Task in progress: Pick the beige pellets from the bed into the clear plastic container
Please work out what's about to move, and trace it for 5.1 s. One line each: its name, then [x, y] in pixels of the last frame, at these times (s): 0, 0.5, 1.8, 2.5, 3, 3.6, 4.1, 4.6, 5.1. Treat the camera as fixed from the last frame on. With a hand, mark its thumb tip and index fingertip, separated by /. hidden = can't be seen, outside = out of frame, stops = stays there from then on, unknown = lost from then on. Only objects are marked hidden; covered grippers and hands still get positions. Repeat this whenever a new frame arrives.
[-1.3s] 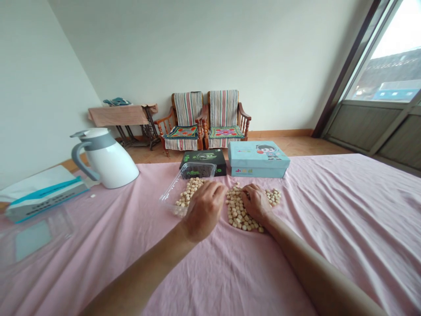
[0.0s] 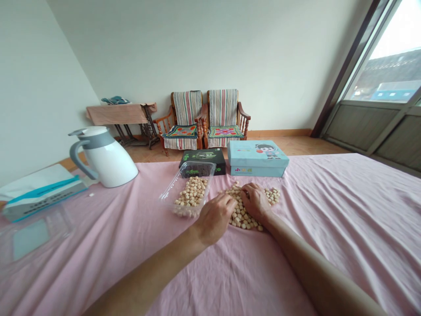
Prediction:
left hand: [230, 207]/[236, 210] [232, 208]/[236, 209] [216, 190]/[220, 190] [233, 217]/[236, 221] [213, 185]/[216, 184] [225, 210]/[231, 212] [216, 190]/[221, 188] [235, 217]/[233, 215] [230, 222]/[235, 223]

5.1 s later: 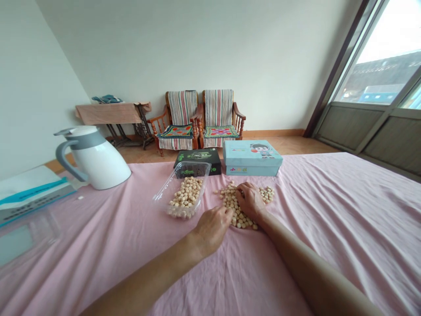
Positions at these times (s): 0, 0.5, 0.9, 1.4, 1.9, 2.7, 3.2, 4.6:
left hand: [225, 222]/[230, 223] [225, 218]/[230, 219] [219, 197]/[221, 200] [226, 219]/[232, 221] [215, 191]/[218, 192] [218, 192]/[220, 192] [239, 222]/[237, 221] [228, 225]/[233, 224]

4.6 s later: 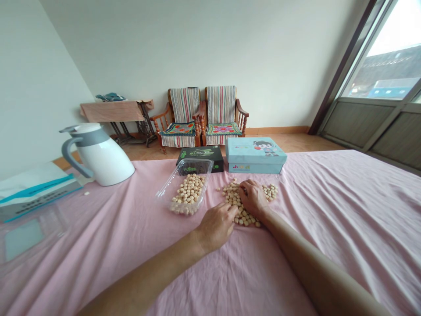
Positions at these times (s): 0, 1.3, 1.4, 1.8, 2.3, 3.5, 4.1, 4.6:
left hand: [230, 221]/[235, 221] [227, 211]/[231, 213] [229, 212]/[232, 214] [210, 181]/[213, 178] [229, 216]/[233, 218] [234, 217]/[238, 218] [233, 205]/[237, 207] [240, 220]/[244, 222]

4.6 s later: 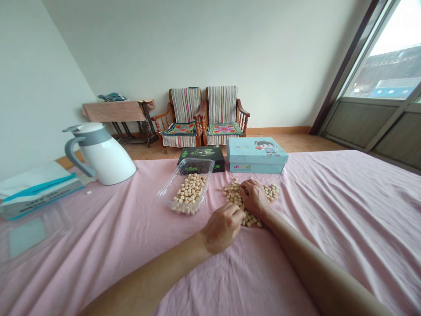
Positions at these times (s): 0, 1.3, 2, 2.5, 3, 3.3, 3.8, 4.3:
left hand: [241, 220]/[245, 222] [225, 196]/[227, 199] [238, 220]/[241, 219] [222, 189]/[223, 189] [237, 212]/[244, 211] [235, 212]/[240, 214] [204, 175]/[207, 172] [223, 207]/[228, 208]
right hand: [242, 188]/[240, 191] [242, 188]/[240, 191] [242, 188]/[240, 191] [242, 188]/[240, 191] [243, 186]/[241, 191] [251, 177]/[246, 183] [255, 179]/[254, 186] [263, 177]/[261, 183]

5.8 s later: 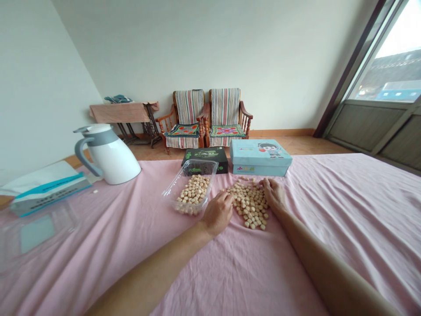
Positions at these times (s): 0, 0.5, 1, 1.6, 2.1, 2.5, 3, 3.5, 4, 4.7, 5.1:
left hand: [230, 206]/[235, 207] [209, 175]/[211, 171] [203, 205]/[215, 187] [236, 203]/[242, 206] [230, 197]/[233, 199] [197, 180]/[200, 174] [215, 234]/[221, 233] [199, 221]/[204, 212] [196, 210]/[199, 201] stops
right hand: [264, 179]/[259, 184] [264, 180]/[259, 184] [263, 181]/[258, 185] [261, 181]/[258, 186] [260, 182]/[258, 185] [261, 183]/[258, 186] [263, 177]/[258, 177] [255, 179]/[251, 179] [223, 158]/[219, 158] [239, 171]/[236, 171] [232, 166]/[227, 168]

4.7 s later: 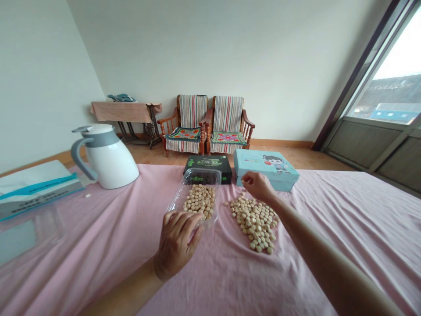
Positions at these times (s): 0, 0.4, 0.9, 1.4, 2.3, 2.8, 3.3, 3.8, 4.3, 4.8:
left hand: [200, 227]/[204, 217] [200, 227]/[204, 218] [191, 226]/[194, 207] [177, 206]/[179, 195] [177, 208]/[185, 204] stops
right hand: [245, 184]/[242, 183] [238, 179]/[233, 179] [242, 187]/[237, 186] [247, 185]/[242, 187] [242, 187]/[234, 188] [238, 189]/[233, 188] [244, 201]/[238, 201] [228, 188]/[224, 185] [242, 204]/[237, 206] [225, 181]/[220, 177]

